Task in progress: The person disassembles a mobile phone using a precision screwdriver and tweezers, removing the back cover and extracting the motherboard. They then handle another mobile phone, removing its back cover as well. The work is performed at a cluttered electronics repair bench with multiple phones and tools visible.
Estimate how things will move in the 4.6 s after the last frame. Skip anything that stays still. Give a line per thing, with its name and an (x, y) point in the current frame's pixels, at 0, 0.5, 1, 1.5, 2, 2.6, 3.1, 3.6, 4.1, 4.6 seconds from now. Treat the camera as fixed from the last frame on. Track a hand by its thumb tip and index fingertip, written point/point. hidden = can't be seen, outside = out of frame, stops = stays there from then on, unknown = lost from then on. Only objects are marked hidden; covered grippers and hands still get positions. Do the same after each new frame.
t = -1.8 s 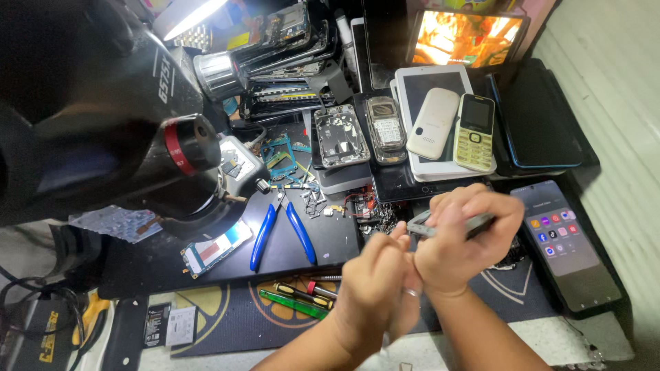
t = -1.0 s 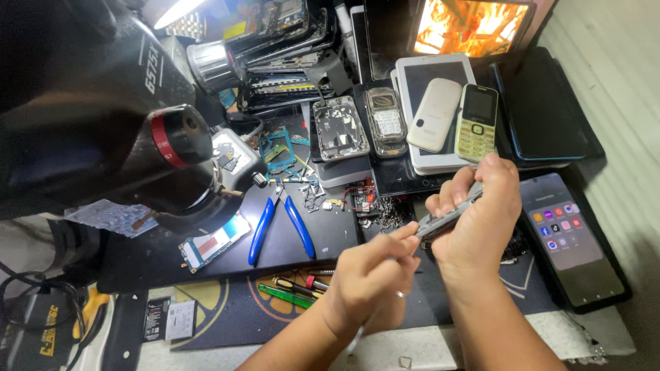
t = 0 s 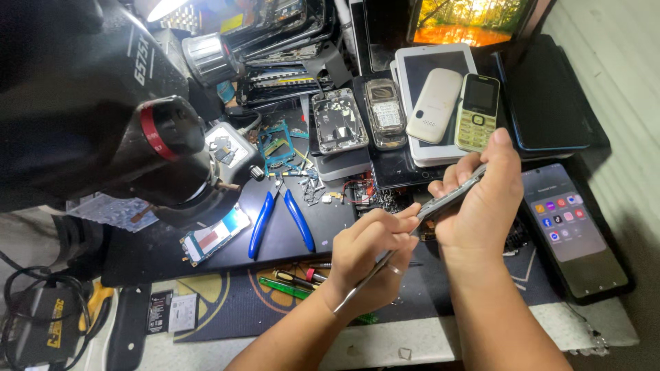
grey and black keypad phone: (450, 196) (456, 202) (457, 208) (448, 218) (454, 213) (454, 212) (442, 217) (439, 221) (456, 201) (423, 183)
thin metal pry tool: (371, 275) (367, 278) (373, 299) (360, 289) (367, 284) (367, 280) (356, 269) (354, 263) (369, 276) (341, 275)
left hand: (416, 240)/(404, 240) (411, 242)/(395, 251) (410, 239)/(400, 248) (406, 243)/(386, 254) (408, 240)/(393, 253) (413, 242)/(395, 254) (403, 239)/(385, 250) (405, 250)/(386, 257) (411, 248)/(393, 245) (383, 245)/(362, 240)
right hand: (508, 134)/(489, 159) (514, 138)/(481, 167) (494, 171)/(499, 183) (454, 186)/(476, 200) (524, 160)/(499, 180) (508, 150)/(489, 174) (487, 151)/(478, 175) (466, 151)/(459, 178) (517, 141)/(483, 166) (479, 148)/(431, 148)

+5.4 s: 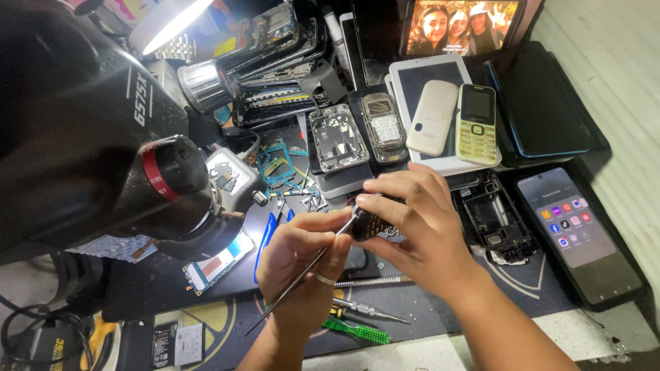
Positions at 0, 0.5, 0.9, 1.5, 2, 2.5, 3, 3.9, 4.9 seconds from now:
grey and black keypad phone: (368, 222) (370, 221) (375, 221) (424, 257) (431, 258) (432, 272) (422, 273) (403, 266) (422, 266)
thin metal pry tool: (302, 273) (303, 272) (303, 269) (340, 301) (347, 322) (398, 325) (393, 344) (333, 242) (332, 276)
left hand: (345, 245)/(330, 239) (344, 244)/(328, 238) (350, 244)/(341, 229) (394, 278)/(386, 269) (406, 293)/(392, 286) (416, 307)/(418, 307) (399, 306)/(398, 300) (384, 255)/(362, 245) (391, 266)/(363, 261)
right hand: (357, 240)/(364, 200) (359, 243)/(366, 197) (358, 241)/(374, 196) (397, 264)/(434, 226) (410, 267)/(445, 233) (405, 274)/(447, 247) (394, 274)/(423, 253) (384, 279)/(403, 256) (396, 263)/(428, 242)

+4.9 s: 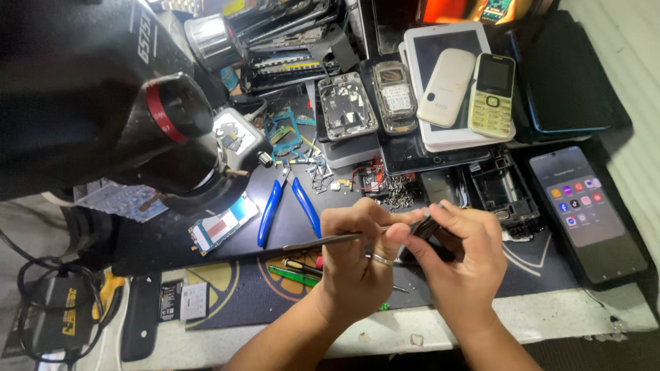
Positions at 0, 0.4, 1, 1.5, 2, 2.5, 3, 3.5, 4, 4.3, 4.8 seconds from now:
grey and black keypad phone: (430, 236) (434, 232) (437, 238) (442, 232) (437, 230) (429, 236) (435, 239) (450, 246) (452, 239) (453, 240) (434, 247)
thin metal pry tool: (340, 238) (356, 251) (428, 300) (455, 321) (458, 320) (366, 247) (345, 294) (361, 248) (363, 248) (362, 249) (370, 250)
left hand: (400, 231)/(372, 225) (406, 240)/(378, 234) (437, 258)/(412, 278) (444, 255)/(440, 258) (437, 260)/(431, 263) (402, 231)/(400, 233) (408, 252)/(393, 259) (418, 251)/(399, 245) (420, 245)/(401, 239) (421, 246)/(402, 242) (419, 241)/(400, 237)
right hand: (404, 232)/(438, 212) (405, 235)/(441, 209) (420, 253)/(440, 213) (418, 241)/(441, 214) (416, 237)/(436, 214) (402, 236)/(430, 217) (417, 244)/(437, 225) (415, 245)/(448, 247) (429, 243)/(444, 243) (428, 237)/(443, 247) (472, 217)/(435, 229)

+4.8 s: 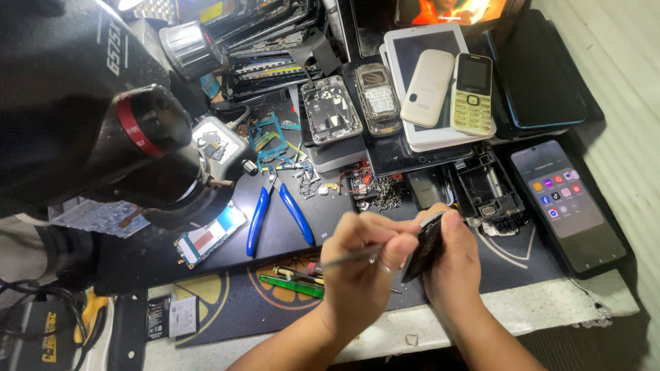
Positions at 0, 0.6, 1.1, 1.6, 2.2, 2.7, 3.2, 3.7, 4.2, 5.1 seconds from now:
grey and black keypad phone: (425, 246) (436, 231) (430, 236) (439, 243) (449, 234) (436, 242) (458, 237) (472, 231) (463, 238) (458, 227)
thin metal pry tool: (361, 254) (358, 277) (349, 267) (356, 271) (399, 326) (357, 257) (368, 288) (396, 324) (389, 283) (383, 263)
left hand: (409, 242)/(391, 240) (420, 248)/(397, 245) (407, 247)/(390, 243) (407, 253)/(389, 247) (456, 281)/(431, 275) (419, 250)/(397, 253) (427, 260)/(404, 258) (463, 275)/(438, 272) (446, 272)/(422, 272) (436, 259)/(411, 257)
right hand: (461, 215)/(425, 228) (464, 231)/(434, 208) (436, 233)/(457, 206) (468, 209)/(459, 195) (465, 223)/(474, 209) (422, 237)/(460, 219) (482, 207)/(490, 195) (494, 217)/(510, 215) (473, 233)/(496, 225) (468, 212)/(497, 204)

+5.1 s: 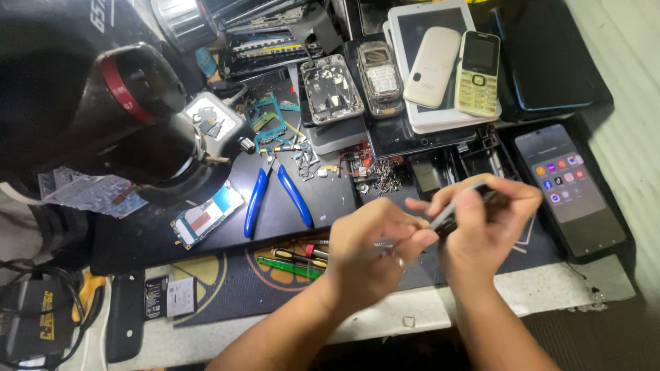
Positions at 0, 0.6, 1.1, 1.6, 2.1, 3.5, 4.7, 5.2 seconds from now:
grey and black keypad phone: (456, 211) (478, 219) (469, 220) (449, 217) (487, 218) (496, 221) (482, 222) (487, 222)
thin metal pry tool: (379, 246) (405, 317) (376, 259) (364, 244) (408, 322) (396, 286) (382, 246) (404, 285)
left hand: (433, 242)/(408, 240) (456, 270)/(433, 272) (436, 255)/(410, 249) (427, 238)/(403, 243) (458, 276)/(423, 284) (450, 274)/(432, 257) (413, 255)/(409, 240) (439, 269)/(431, 257)
right hand: (466, 195)/(495, 188) (508, 200)/(525, 198) (487, 208)/(505, 198) (454, 196)/(488, 183) (509, 189)/(541, 195) (530, 193)/(558, 202) (506, 196)/(539, 200) (510, 197)/(543, 202)

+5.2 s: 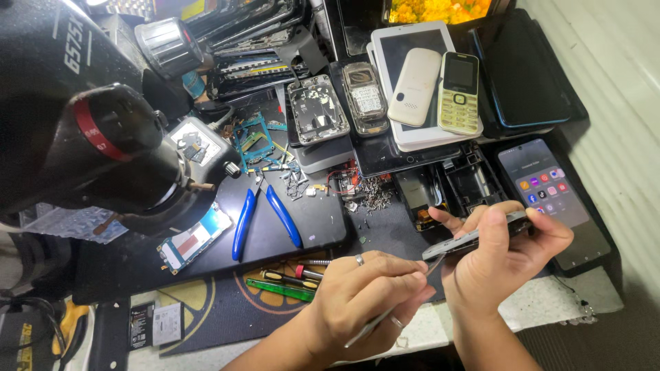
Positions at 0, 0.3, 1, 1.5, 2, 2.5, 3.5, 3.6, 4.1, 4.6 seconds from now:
grey and black keypad phone: (473, 238) (477, 239) (465, 240) (468, 234) (452, 237) (458, 231) (488, 239) (489, 244) (489, 241) (464, 233)
thin metal pry tool: (390, 307) (438, 297) (372, 273) (400, 333) (366, 255) (375, 277) (430, 310) (433, 312) (388, 284) (370, 267)
left hand: (425, 289)/(415, 279) (442, 305)/(437, 299) (412, 264)/(399, 260) (435, 301)/(414, 302) (407, 258)/(393, 257) (416, 264)/(398, 255) (452, 291)/(414, 307) (445, 290)/(407, 314) (426, 264)/(417, 266) (412, 258)/(392, 265)
right hand: (495, 212)/(527, 217) (501, 214)/(531, 224) (500, 219)/(507, 220) (444, 217)/(484, 210) (420, 231)/(448, 209) (433, 217)/(461, 204) (499, 210)/(533, 218) (498, 212)/(537, 223) (470, 219)/(512, 225) (452, 217)/(481, 209)

